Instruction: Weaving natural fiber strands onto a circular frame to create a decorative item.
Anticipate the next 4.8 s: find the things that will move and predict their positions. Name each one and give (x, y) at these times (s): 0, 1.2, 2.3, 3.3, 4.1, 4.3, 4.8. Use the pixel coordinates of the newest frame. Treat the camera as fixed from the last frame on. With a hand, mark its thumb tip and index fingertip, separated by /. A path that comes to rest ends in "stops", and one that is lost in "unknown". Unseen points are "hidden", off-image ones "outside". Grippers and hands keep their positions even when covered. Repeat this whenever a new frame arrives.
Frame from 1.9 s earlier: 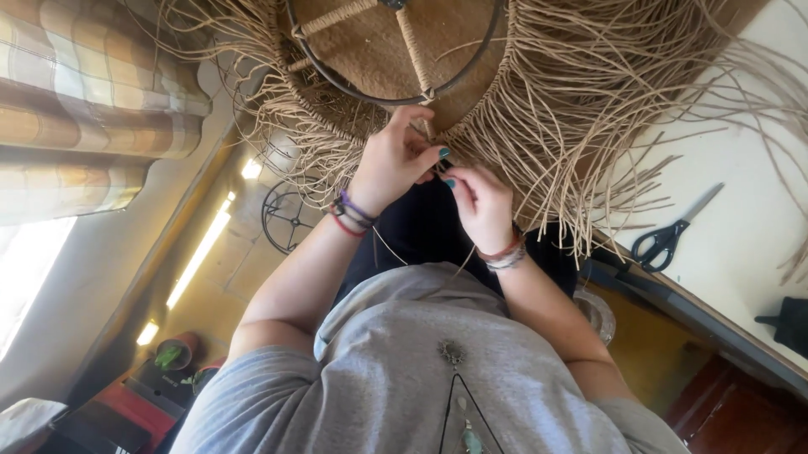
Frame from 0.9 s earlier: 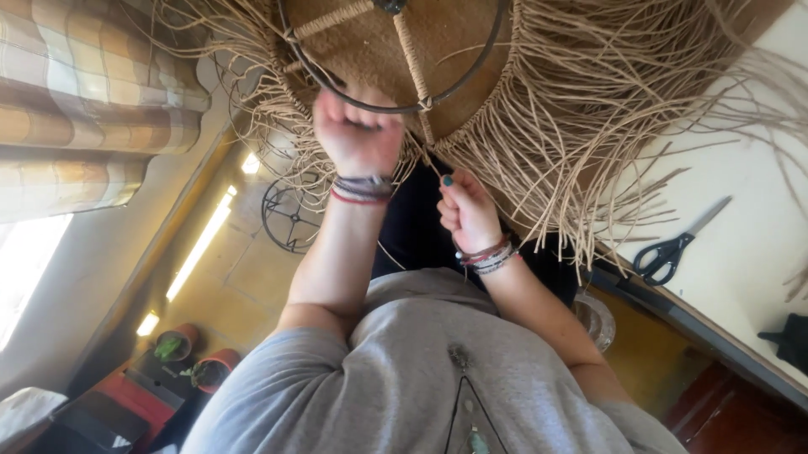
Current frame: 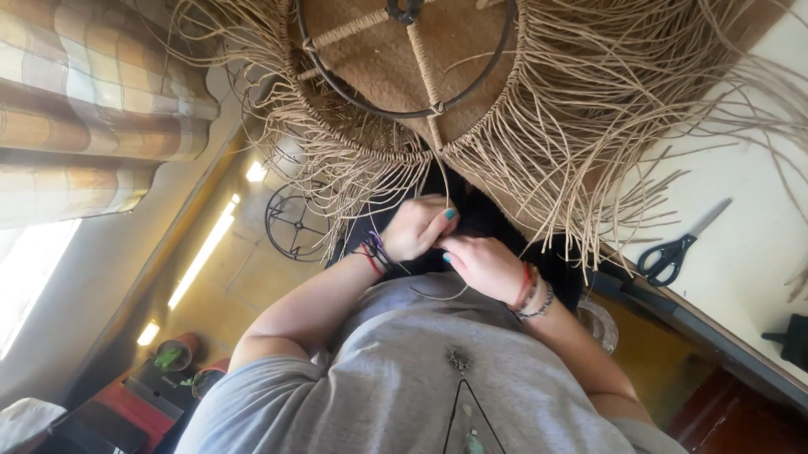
tan fiber strand: (446, 195) (366, 243) (366, 243) (366, 243) hidden hidden hidden
left hand: (451, 209)/(441, 237) (421, 157)/(414, 150) (385, 206)/(364, 156) (296, 185)/(288, 145) (613, 251)/(639, 252) (641, 261)/(660, 262) (683, 283)/(684, 286)
right hand: (444, 252)/(439, 249) (419, 102)/(414, 115) (438, 151)/(433, 114) (425, 208)/(403, 175) (774, 197)/(782, 185) (757, 137)/(764, 123) outside

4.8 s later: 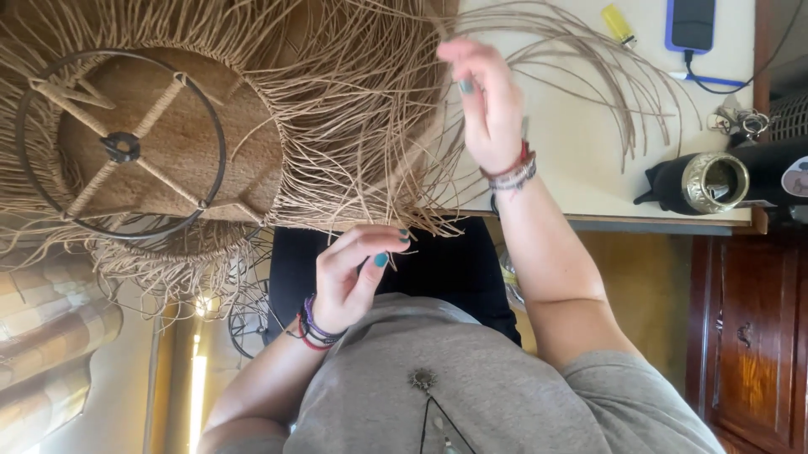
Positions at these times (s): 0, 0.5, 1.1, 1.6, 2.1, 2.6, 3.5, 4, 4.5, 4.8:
tan fiber strand: (444, 63) (388, 278) (380, 345) (338, 339) (287, 303) (269, 306) (296, 307) (258, 279) (247, 292) (259, 292)
left hand: (378, 255)/(406, 249) (256, 216)/(273, 209) (216, 276)/(243, 257) (244, 297)/(275, 262) (140, 274)/(152, 267) (113, 293)/(125, 295) (272, 243)/(275, 248) (234, 278)/(239, 278) (177, 265)/(197, 243) (264, 315)/(234, 275)
right hand: (472, 71)/(454, 78) (479, 214)/(471, 218) (485, 235)/(470, 253) (374, 331)/(362, 334) (407, 321)/(389, 323) (403, 309)/(398, 313) (237, 249)/(213, 232) (276, 281)/(268, 276) (265, 274)/(258, 281) (267, 263)/(258, 266)

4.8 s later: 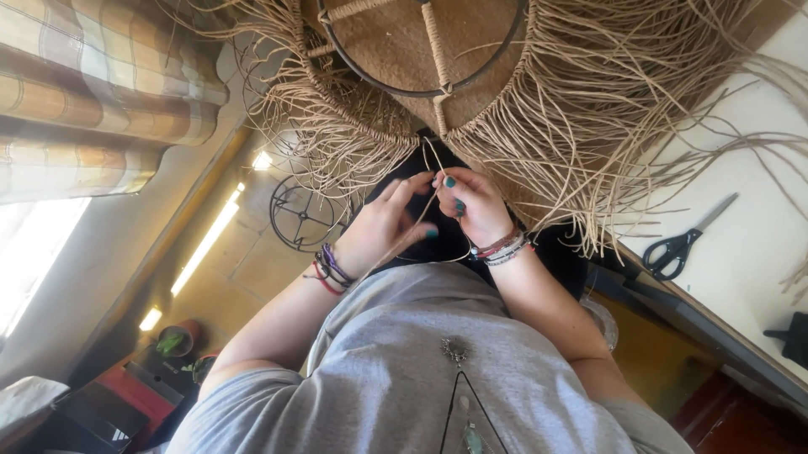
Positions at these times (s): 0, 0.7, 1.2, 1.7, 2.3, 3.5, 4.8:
tan fiber strand: (429, 202) (425, 156) (428, 173) hidden hidden hidden hidden
tan fiber strand: hidden hidden hidden hidden hidden (541, 251) (470, 223)
left hand: (434, 227)/(427, 175) (331, 57)/(344, 98) (331, 85)/(349, 127) (403, 210)/(390, 220) (538, 273)/(532, 273) (524, 203)/(558, 197) (358, 177)/(368, 225)
right hand: (444, 179)/(433, 176) (439, 182)/(452, 194) (436, 200)/(427, 204) (490, 264)/(473, 239) (640, 141)/(640, 133) (551, 276)/(530, 269) (519, 266)/(504, 267)

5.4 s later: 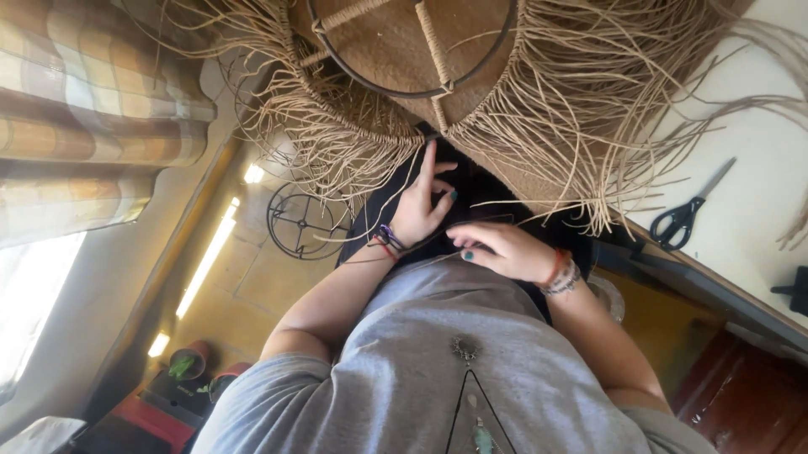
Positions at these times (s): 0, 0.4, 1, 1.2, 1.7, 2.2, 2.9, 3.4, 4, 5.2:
tan fiber strand: (423, 240) (449, 232) (425, 230) (421, 227) (444, 218) (461, 194) (452, 214) (461, 184) (442, 157) hidden
left hand: (451, 196)/(430, 144) (448, 177)/(425, 128) (444, 174)/(440, 141) (443, 168)/(436, 148) (447, 219)/(435, 231) (488, 254)/(472, 252) (423, 181)/(434, 136) (451, 187)/(469, 182) (332, 59)/(345, 98) (444, 215)/(430, 232)
right hand: (463, 251)/(451, 239) (502, 226)/(479, 212) (435, 137)/(434, 132) (440, 154)/(422, 125) (463, 189)/(446, 189) (460, 202)/(436, 197) (462, 181)/(459, 194) (456, 171)/(451, 179) (456, 180)/(464, 192) (592, 243)/(577, 237)

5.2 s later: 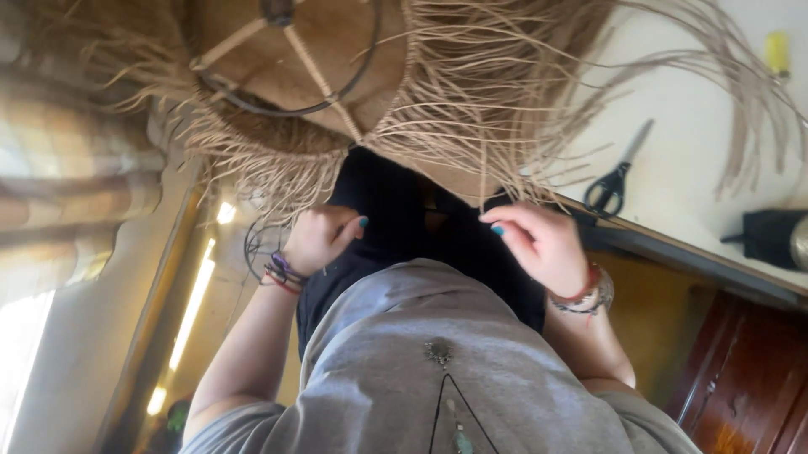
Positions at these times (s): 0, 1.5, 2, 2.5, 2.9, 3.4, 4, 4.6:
tan fiber strand: hidden (460, 278) (454, 235) (416, 212) (408, 208) (367, 236) (343, 205) (374, 187)
left hand: (363, 218)/(356, 237) (291, 132)/(312, 131) (445, 205)/(483, 189) (332, 142)/(354, 142) (328, 140)/(346, 142) (351, 202)/(381, 191) (358, 162)/(356, 163) (362, 181)/(364, 180)
right hand: (498, 220)/(483, 217) (578, 239)/(555, 237) (459, 240)/(441, 248) (482, 236)/(463, 234) (453, 238)/(453, 247) (439, 217)/(421, 211) (352, 157)/(343, 129) (384, 190)/(385, 190)

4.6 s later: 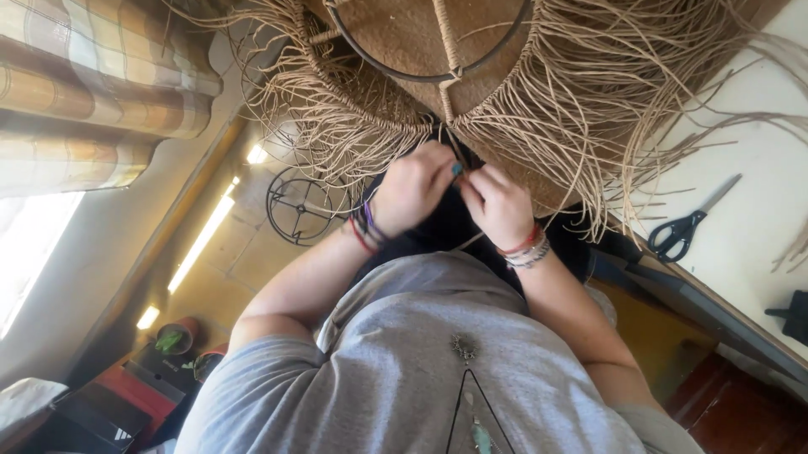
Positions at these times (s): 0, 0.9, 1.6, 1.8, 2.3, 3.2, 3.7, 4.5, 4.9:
tan fiber strand: (457, 177) (444, 158) (449, 147) (447, 166) hidden hidden hidden hidden hidden
tan fiber strand: hidden hidden hidden hidden hidden (783, 150) (628, 332) (573, 256) (541, 248)
left hand: (452, 169)/(453, 168) (376, 105)/(394, 144) (338, 34)/(357, 71) (359, 88)/(376, 131) (419, 191)/(410, 198) (611, 262)/(591, 276) (619, 239)/(629, 252) (562, 202)/(594, 181) (521, 182)/(552, 201)
right hand: (462, 182)/(463, 181) (457, 165)/(456, 166) (463, 173)/(474, 184) (463, 200)/(450, 192) (611, 271)/(599, 260) (806, 162)/(803, 157) (722, 321)/(709, 317) (580, 272)/(572, 262) (557, 260)/(543, 254)

